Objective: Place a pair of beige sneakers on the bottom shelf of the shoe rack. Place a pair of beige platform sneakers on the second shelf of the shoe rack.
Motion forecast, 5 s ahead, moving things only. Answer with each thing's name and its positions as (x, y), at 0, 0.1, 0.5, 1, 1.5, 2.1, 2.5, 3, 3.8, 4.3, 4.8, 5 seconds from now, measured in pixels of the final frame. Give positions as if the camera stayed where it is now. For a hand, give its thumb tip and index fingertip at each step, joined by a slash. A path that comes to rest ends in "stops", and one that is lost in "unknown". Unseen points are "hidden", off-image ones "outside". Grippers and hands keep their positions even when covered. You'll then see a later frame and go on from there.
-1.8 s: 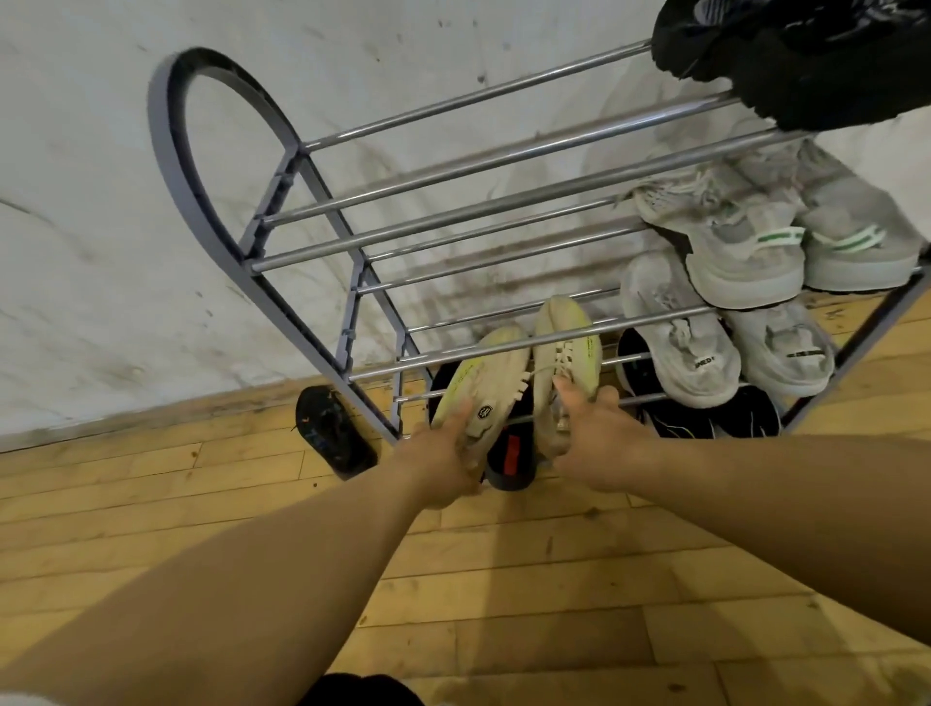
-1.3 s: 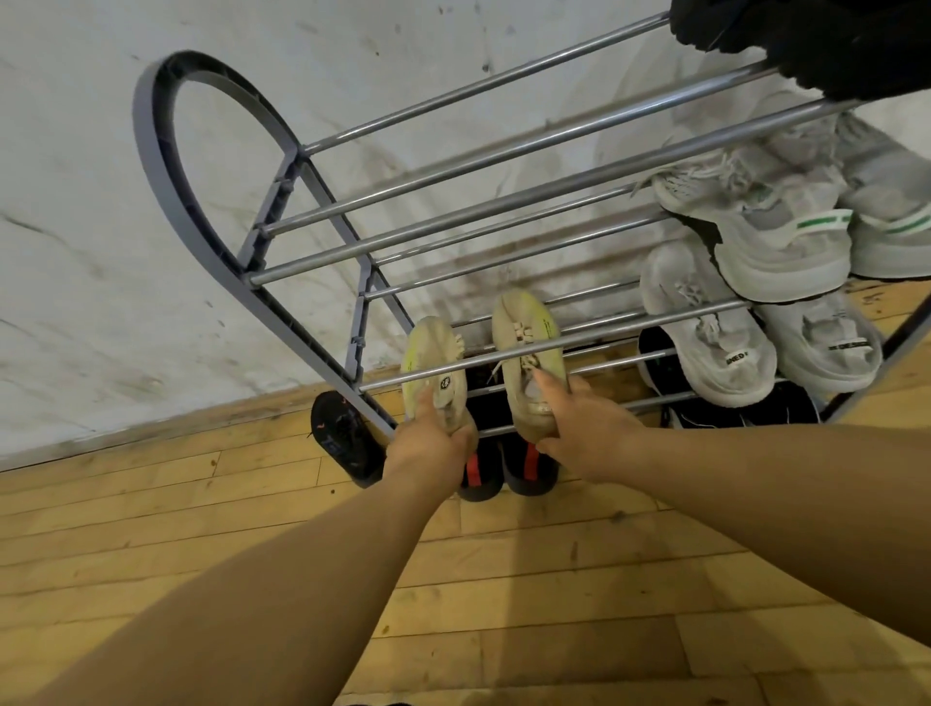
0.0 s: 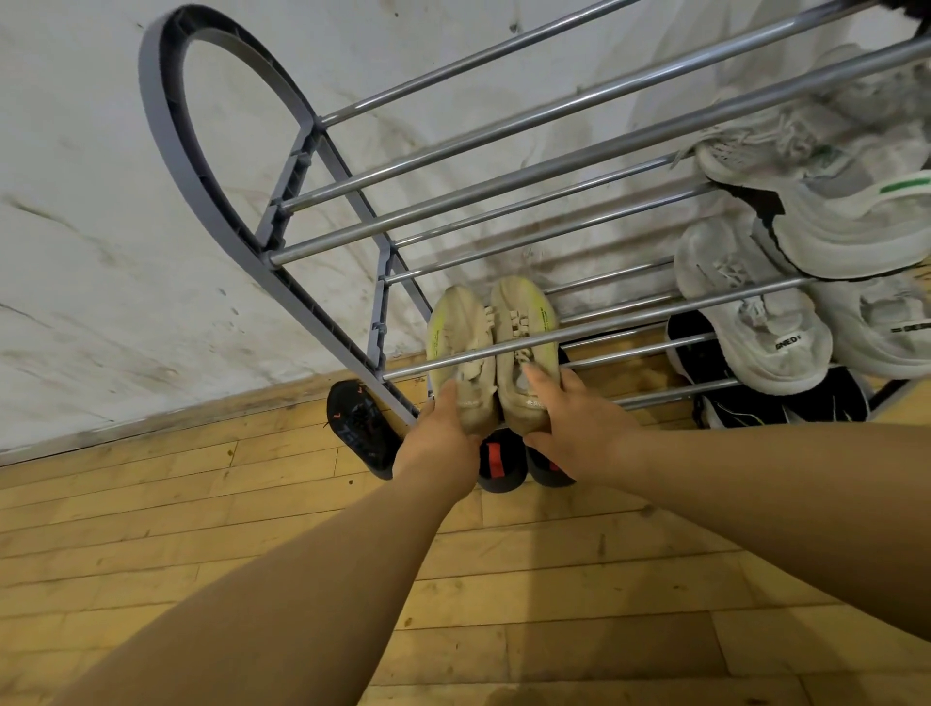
beige platform sneaker: hidden hidden hidden hidden hidden hidden hidden hidden (188, 677) (228, 564) (290, 576) (295, 572)
left hand: (468, 435)/(452, 374) (473, 452)/(456, 381) (516, 472)/(493, 401) outside unknown
right hand: (524, 432)/(530, 358) (525, 430)/(529, 357) (564, 454)/(541, 382) outside outside unknown

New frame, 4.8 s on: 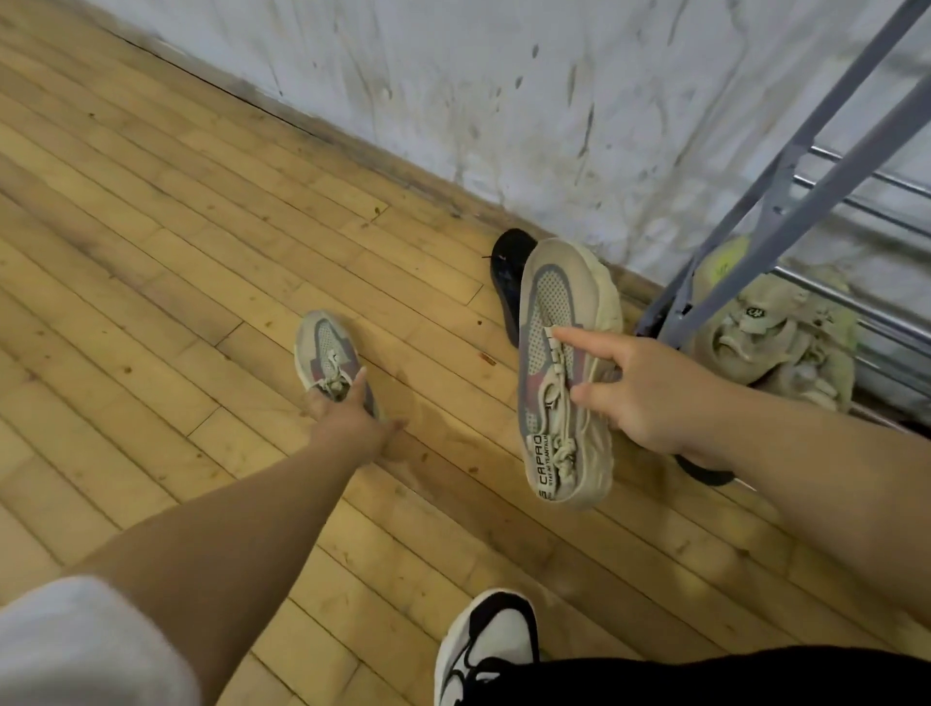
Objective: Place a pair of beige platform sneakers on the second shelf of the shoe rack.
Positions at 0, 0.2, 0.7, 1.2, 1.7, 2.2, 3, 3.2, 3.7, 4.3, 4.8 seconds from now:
beige platform sneaker: (566, 373) (563, 372) (643, 351) outside outside outside outside outside outside outside outside
beige platform sneaker: (332, 364) (345, 366) (649, 440) hidden hidden outside outside outside outside (928, 203) (851, 228)
left hand: (407, 409)/(359, 369) (384, 428)/(384, 393) (512, 448)/(494, 376) outside outside outside outside outside (869, 317)/(919, 232) (902, 332)/outside outside
right hand: (574, 385)/(548, 319) (576, 393)/(546, 324) (666, 349)/(609, 280) outside outside outside outside outside outside outside outside

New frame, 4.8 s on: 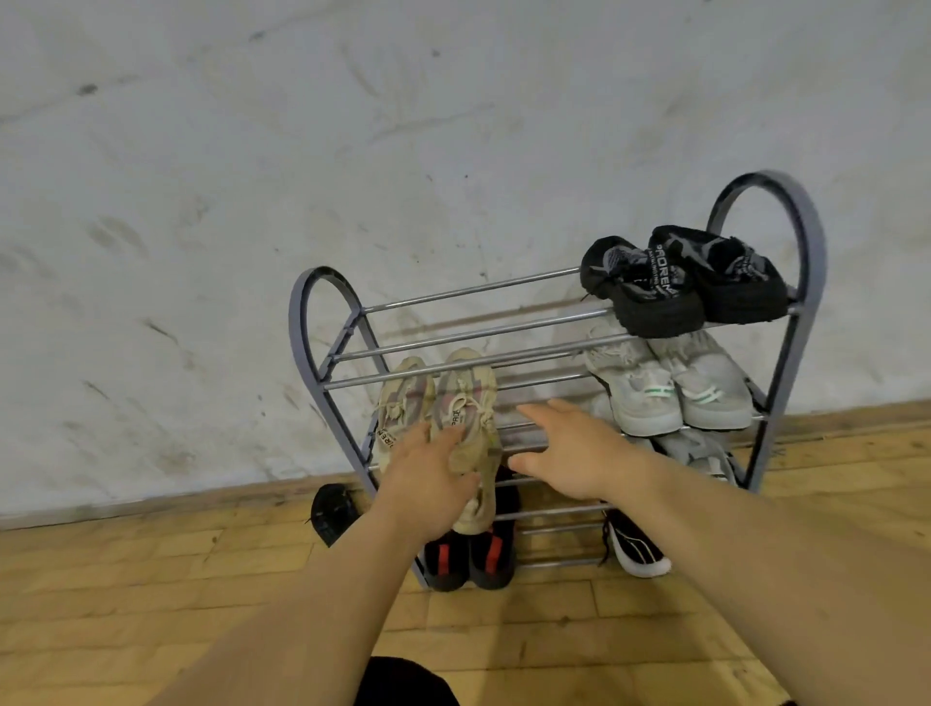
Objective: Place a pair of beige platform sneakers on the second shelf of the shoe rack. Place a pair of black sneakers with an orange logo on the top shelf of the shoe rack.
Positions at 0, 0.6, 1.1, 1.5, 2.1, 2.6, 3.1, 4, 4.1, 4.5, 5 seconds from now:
black sneaker with orange logo: hidden outside outside outside outside (410, 326) (329, 440) (401, 625) (402, 623) (406, 616) (408, 616)
black sneaker with orange logo: (335, 514) (335, 514) (335, 514) (335, 514) (335, 514) (335, 514) (335, 514) (335, 514) (335, 514) (339, 524) (346, 547)
left hand: (476, 470)/(458, 419) (836, 473)/(810, 396) outside (869, 617)/(850, 554) (751, 528)/(730, 435) (369, 533)/(342, 462) (285, 662)/(263, 623) (337, 643)/(320, 606) (345, 629)/(331, 588) (379, 576)/(376, 543) (367, 608)/(367, 607)
right hand: (506, 456)/(517, 397) outside outside outside outside (526, 426)/(471, 377) (411, 547)/(375, 513) (448, 685)/(429, 674) (445, 689)/(430, 675) (457, 668)/(441, 672) (457, 671)/(443, 672)

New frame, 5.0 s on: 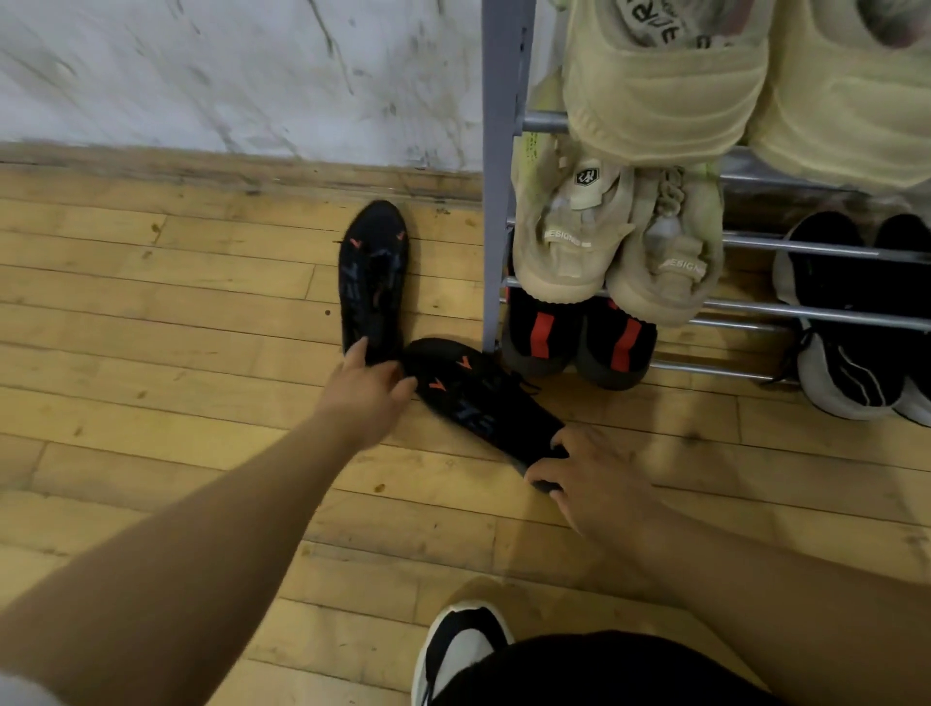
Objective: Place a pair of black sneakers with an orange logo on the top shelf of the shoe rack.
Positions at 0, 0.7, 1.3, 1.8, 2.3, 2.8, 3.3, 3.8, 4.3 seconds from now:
black sneaker with orange logo: (374, 284) (364, 357) outside hidden hidden hidden hidden hidden hidden
left hand: (415, 378)/(406, 369) (412, 446)/(397, 394) unknown

